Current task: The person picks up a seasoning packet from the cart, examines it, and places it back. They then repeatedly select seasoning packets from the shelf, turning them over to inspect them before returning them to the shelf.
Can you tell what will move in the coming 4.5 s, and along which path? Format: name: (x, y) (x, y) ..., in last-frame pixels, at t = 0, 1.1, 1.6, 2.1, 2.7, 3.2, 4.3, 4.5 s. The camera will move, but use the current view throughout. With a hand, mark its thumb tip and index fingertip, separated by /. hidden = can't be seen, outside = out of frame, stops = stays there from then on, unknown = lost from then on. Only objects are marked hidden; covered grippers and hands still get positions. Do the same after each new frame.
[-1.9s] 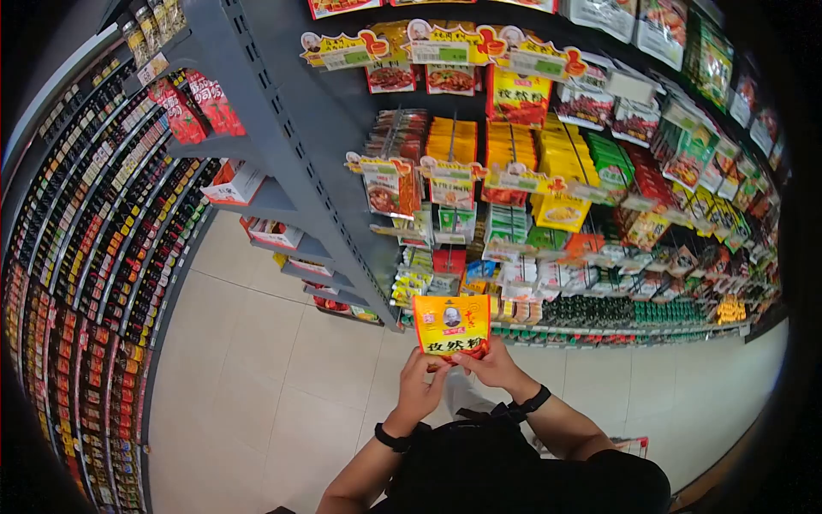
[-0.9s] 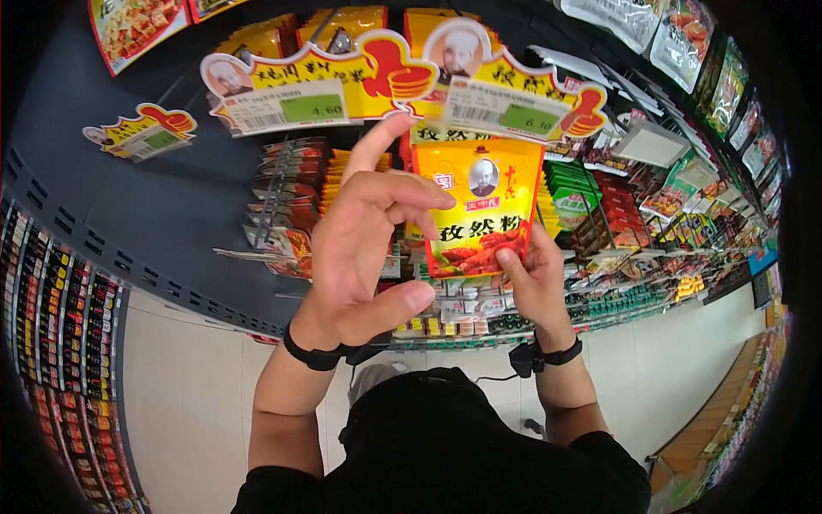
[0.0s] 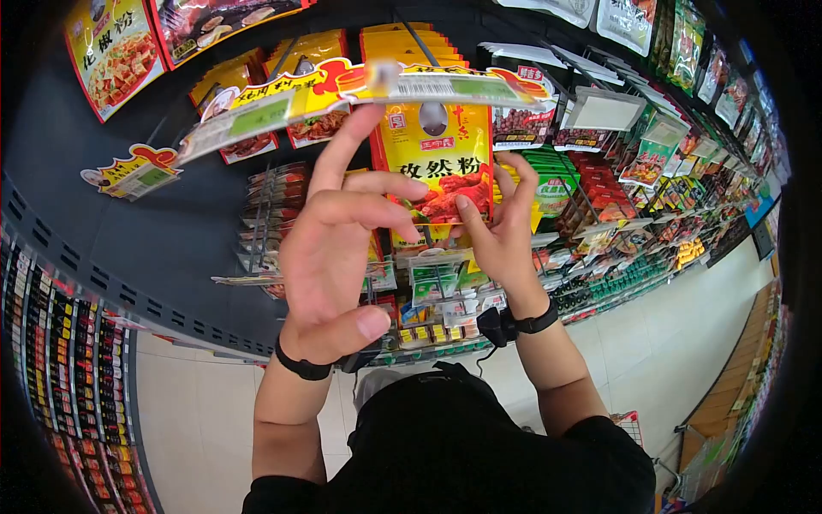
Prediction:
yellow cumin powder packet: (434, 157) (422, 140) stops
yellow braising spice packet: hidden hidden hidden hidden (608, 449) (607, 451) (630, 427) (586, 450)
left hand: (384, 333)/(399, 208) (422, 447)/(425, 446) (492, 470)/(493, 466) (589, 487)/(591, 483) (596, 476)/(595, 475) (597, 473)/(596, 470) (595, 428)/(597, 441) (557, 431)/(566, 431)
right hand: (466, 188)/(478, 166) (449, 443)/(456, 429) (522, 459)/(526, 452) (597, 466)/(595, 464) (590, 459)/(594, 454) (595, 456)/(597, 454) (623, 452)/(627, 443) (605, 452)/(605, 447)

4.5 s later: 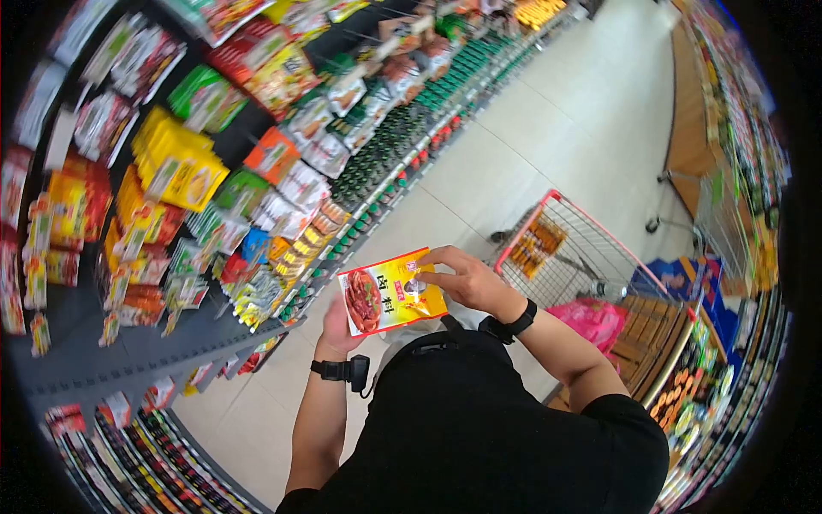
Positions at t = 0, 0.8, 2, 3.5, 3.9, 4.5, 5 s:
yellow braising spice packet: (392, 292) (242, 347) (74, 316) (87, 302) (83, 292) (64, 265) (64, 265)
left hand: (338, 287)/(371, 277) (250, 366)/(246, 357) (194, 353)/(194, 353) (185, 376)/(188, 373) (191, 386)/(195, 382) (195, 393)/(198, 389) (215, 391)/(219, 391)
right hand: (443, 279)/(419, 277) (262, 365)/(251, 353) (83, 317)/(83, 313) (82, 320)/(84, 316) (76, 315)/(77, 310) (80, 309)/(69, 293) (133, 384)/(134, 381)

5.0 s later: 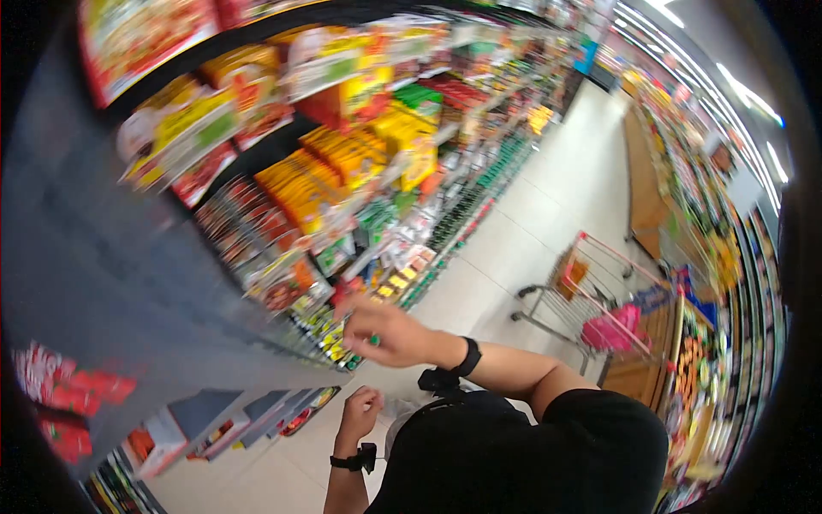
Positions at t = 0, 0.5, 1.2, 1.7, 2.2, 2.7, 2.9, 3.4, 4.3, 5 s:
yellow braising spice packet: hidden hidden hidden hidden (609, 262) (615, 265) (643, 270) (656, 264) (688, 262) (627, 371)
left hand: (383, 396)/(381, 400) (461, 375)/(455, 372) (617, 358)/(611, 358) (625, 321)/(625, 317) (593, 286)/(588, 282) (604, 289)/(601, 290) (634, 290)/(634, 294) (640, 278)/(635, 276) (662, 298)/(662, 284) (578, 379)/(568, 376)
right hand: (349, 345)/(355, 338) (489, 373)/(483, 360) (636, 364)/(635, 359) (650, 356)/(649, 355) (650, 316)/(649, 318) (646, 302)/(645, 305) (638, 306)/(645, 297) (641, 286)/(638, 285) (653, 280)/(648, 275) (585, 369)/(573, 368)

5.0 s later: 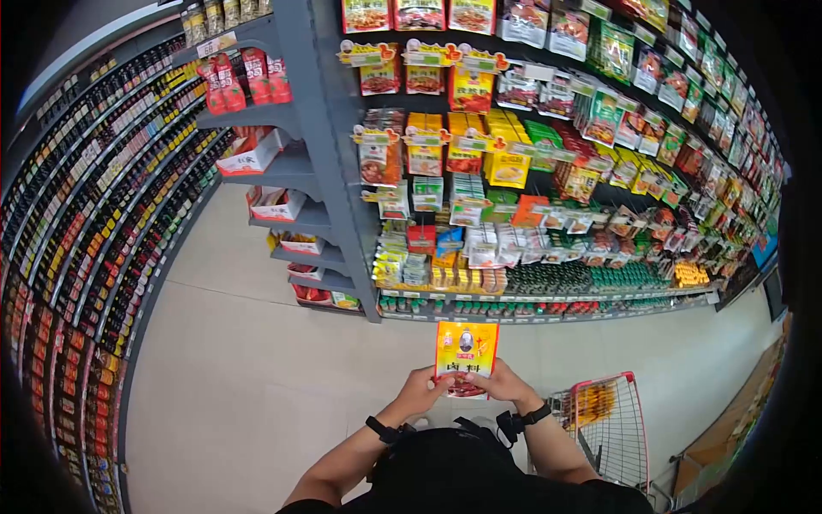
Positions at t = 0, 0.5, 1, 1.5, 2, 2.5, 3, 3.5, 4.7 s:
yellow braising spice packet: (465, 359) (392, 271) (398, 133) (388, 112) (393, 115) (394, 106) (392, 105) (382, 68) (382, 68)
yellow price tag with thumbs-up sign: (367, 54) (367, 54) (367, 54) (367, 54) (367, 54) (354, 44) (354, 45) (358, 48) hidden
left hand: (452, 378)/(452, 369) (393, 291)/(392, 283) (372, 141)/(367, 135) (365, 75)/(366, 61) (352, 76)/(356, 69) (338, 66)/(352, 53) (336, 70)/(352, 56) (347, 86)/(353, 70) (533, 366)/(540, 365)
right hand: (466, 377)/(461, 366) (419, 281)/(417, 275) (421, 135)/(416, 130) (406, 109)/(401, 105) (394, 106)/(390, 102) (392, 106)/(391, 101) (388, 107)/(389, 103) (369, 103)/(395, 80) (492, 350)/(500, 348)

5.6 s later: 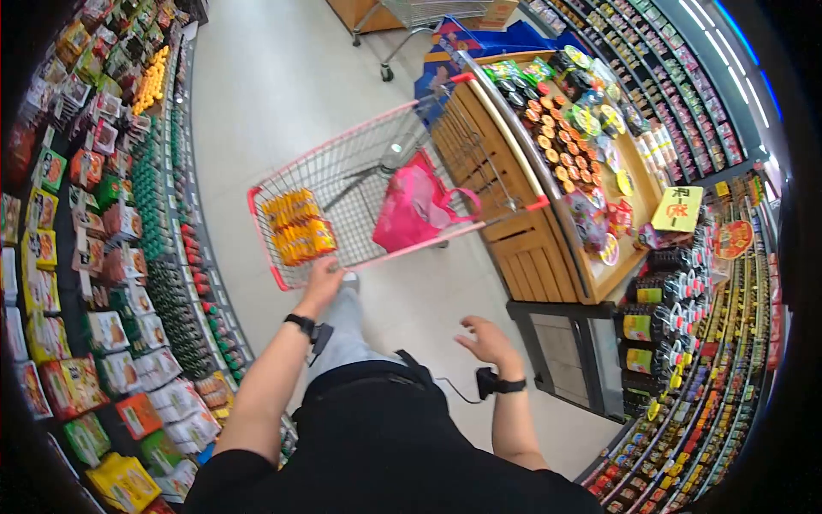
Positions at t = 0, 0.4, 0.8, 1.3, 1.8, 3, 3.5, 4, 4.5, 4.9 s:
yellow cumin powder packet: (322, 236) (322, 236) (322, 231) (322, 231) (325, 228) (322, 424) outside outside outside outside
left hand: (341, 270)/(335, 258) (333, 254)/(325, 243) (334, 245)/(321, 242) (332, 243)/(318, 238) (344, 234)/(339, 234) (358, 445)/(342, 435) outside outside outside outside
right hand: (456, 338)/(463, 326) (435, 284)/(442, 277) (419, 246)/(426, 241) (427, 230)/(431, 225) (475, 214)/(472, 209) (333, 431)/(313, 425) outside outside outside outside

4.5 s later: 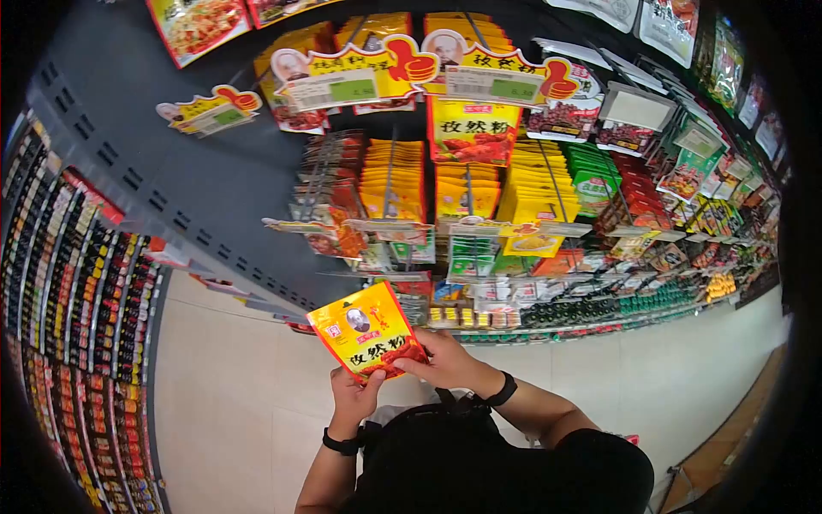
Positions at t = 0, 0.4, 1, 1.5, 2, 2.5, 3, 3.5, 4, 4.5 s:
yellow cumin powder packet: (367, 334) (428, 270) (474, 152) (471, 145) (478, 103) (473, 104) (473, 104) (473, 104) hidden hidden
left hand: (383, 368)/(381, 360) (411, 343)/(421, 330) (376, 305)/(383, 303) (385, 311)/(391, 311) (386, 310)/(393, 310) (411, 325)/(414, 328) (493, 461)/(486, 456) outside outside (582, 488)/(587, 475)
right hand: (398, 365)/(394, 337) (452, 303)/(453, 277) (493, 180)/(504, 159) (499, 170)/(507, 167) (493, 144)/(498, 146) (504, 207)/(525, 193) (507, 464)/(522, 443) outside outside outside

